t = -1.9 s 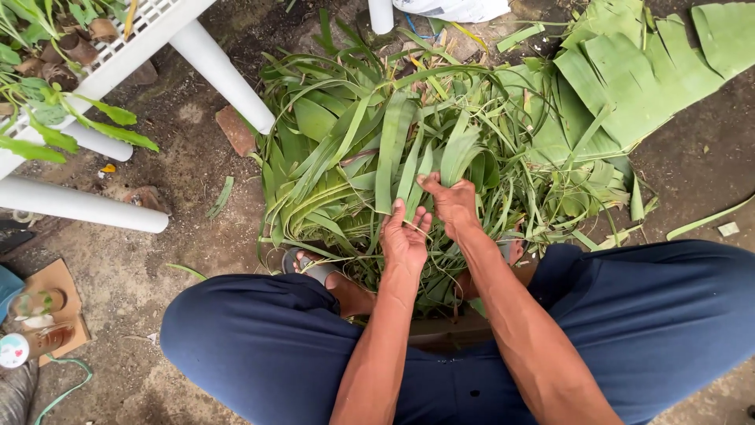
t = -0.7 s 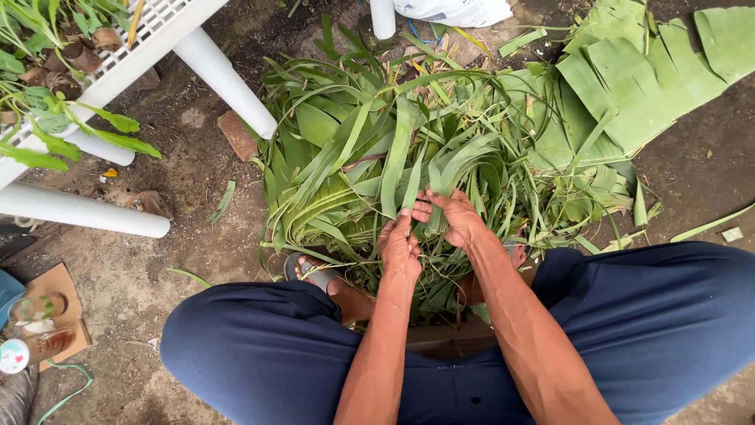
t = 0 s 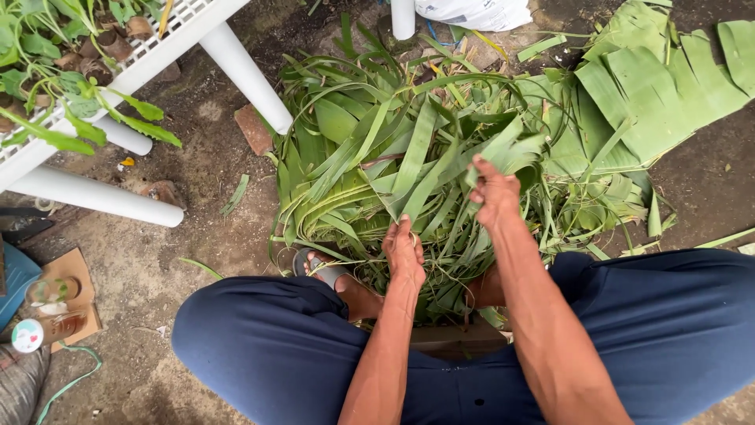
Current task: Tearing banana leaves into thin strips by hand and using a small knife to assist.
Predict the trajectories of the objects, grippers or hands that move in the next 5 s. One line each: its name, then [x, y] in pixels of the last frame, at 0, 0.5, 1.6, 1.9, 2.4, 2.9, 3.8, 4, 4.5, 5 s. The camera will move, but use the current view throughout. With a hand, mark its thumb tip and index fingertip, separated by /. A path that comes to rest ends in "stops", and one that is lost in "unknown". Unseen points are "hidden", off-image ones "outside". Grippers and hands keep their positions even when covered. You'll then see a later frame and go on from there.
bundle of banana leaf strips: [507, 153] [470, 167] [452, 172] [452, 171] [570, 103] [600, 149] [470, 165] [475, 165] [528, 145] [488, 173]
partly torn banana leaf section: [415, 175] [410, 169] [407, 174] [409, 173] [412, 177] [411, 173] [406, 161] [413, 166] [423, 171] [422, 177]
left hand: [401, 214]/[410, 223] [398, 212]/[406, 216] [412, 210]/[411, 213] [409, 208]/[411, 212] [404, 212]/[410, 212] [404, 210]/[412, 209] [394, 193]/[410, 199] [397, 199]/[409, 205] [408, 199]/[428, 208] [397, 209]/[416, 215]
right hand: [474, 161]/[479, 167] [443, 192]/[443, 194] [424, 208]/[427, 215] [422, 208]/[425, 215] [558, 103]/[556, 109] [524, 142]/[516, 155] [436, 192]/[440, 204] [441, 190]/[444, 202] [491, 165]/[499, 175] [458, 212]/[458, 216]

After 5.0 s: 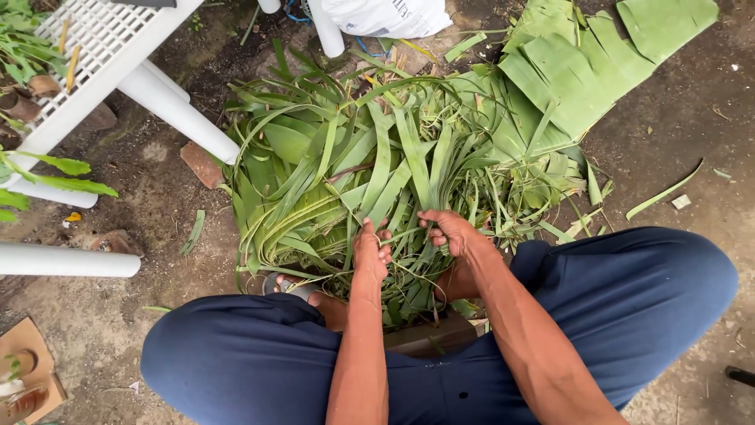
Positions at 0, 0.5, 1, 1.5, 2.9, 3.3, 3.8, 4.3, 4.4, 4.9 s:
bundle of banana leaf strips: [444, 171] [461, 151] [465, 156] [429, 172] [435, 170] [447, 164] [463, 161] [458, 142] [455, 141] [464, 141]
left hand: [363, 218]/[383, 221] [368, 223]/[376, 225] [357, 212]/[365, 214] [370, 207]/[376, 208] [385, 216]/[381, 210] [378, 217]/[376, 213] [373, 222]/[372, 220] [371, 232]/[371, 233] [373, 231]/[372, 232] [366, 239]/[369, 236]
right hand: [421, 213]/[422, 217] [452, 169]/[440, 163] [465, 162]/[454, 173] [405, 185]/[401, 207] [401, 202]/[403, 203] [415, 191]/[408, 196] [433, 182]/[423, 187] [423, 165]/[422, 171] [421, 159]/[422, 164] [439, 160]/[434, 170]

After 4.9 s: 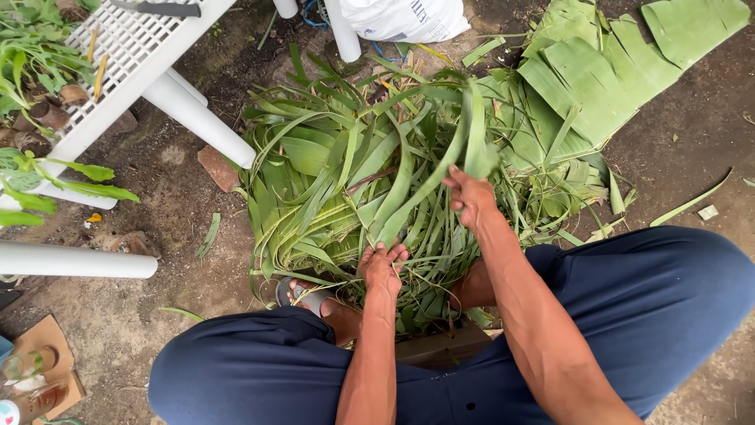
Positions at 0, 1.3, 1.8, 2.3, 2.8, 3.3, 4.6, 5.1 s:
bundle of banana leaf strips: [479, 148] [452, 190] [448, 190] [448, 188] [449, 189] [434, 182] outside hidden
partly torn banana leaf section: [401, 198] [409, 187] [411, 184] [408, 184] [413, 183] [407, 174] [579, 129] [580, 93]
left hand: [377, 244]/[380, 241] [386, 215]/[395, 224] [391, 218]/[394, 218] [394, 225]/[393, 224] [398, 223]/[397, 225] [395, 211]/[403, 217] [512, 191]/[531, 180] [514, 201]/[563, 124]
right hand: [453, 167]/[448, 177] [414, 220]/[422, 230] [410, 224]/[419, 228] [413, 223]/[421, 227] [416, 223]/[422, 229] [409, 219]/[413, 223] outside unknown

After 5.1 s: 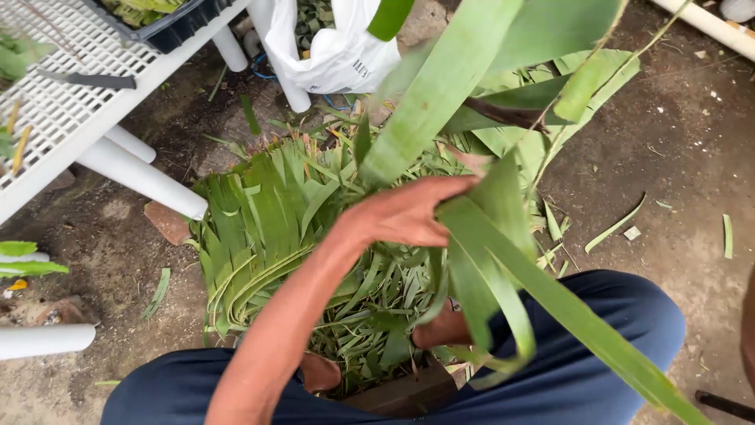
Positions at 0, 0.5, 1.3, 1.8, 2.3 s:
bundle of banana leaf strips: hidden hidden [400, 225] [411, 225] [476, 188]
partly torn banana leaf section: [495, 153] [408, 57] [331, 226] [360, 233] [380, 231]
left hand: [448, 248]/[486, 178] [295, 73]/[300, 44] [339, 276]/[330, 275] [364, 265]/[364, 260] [364, 271]/[358, 263]

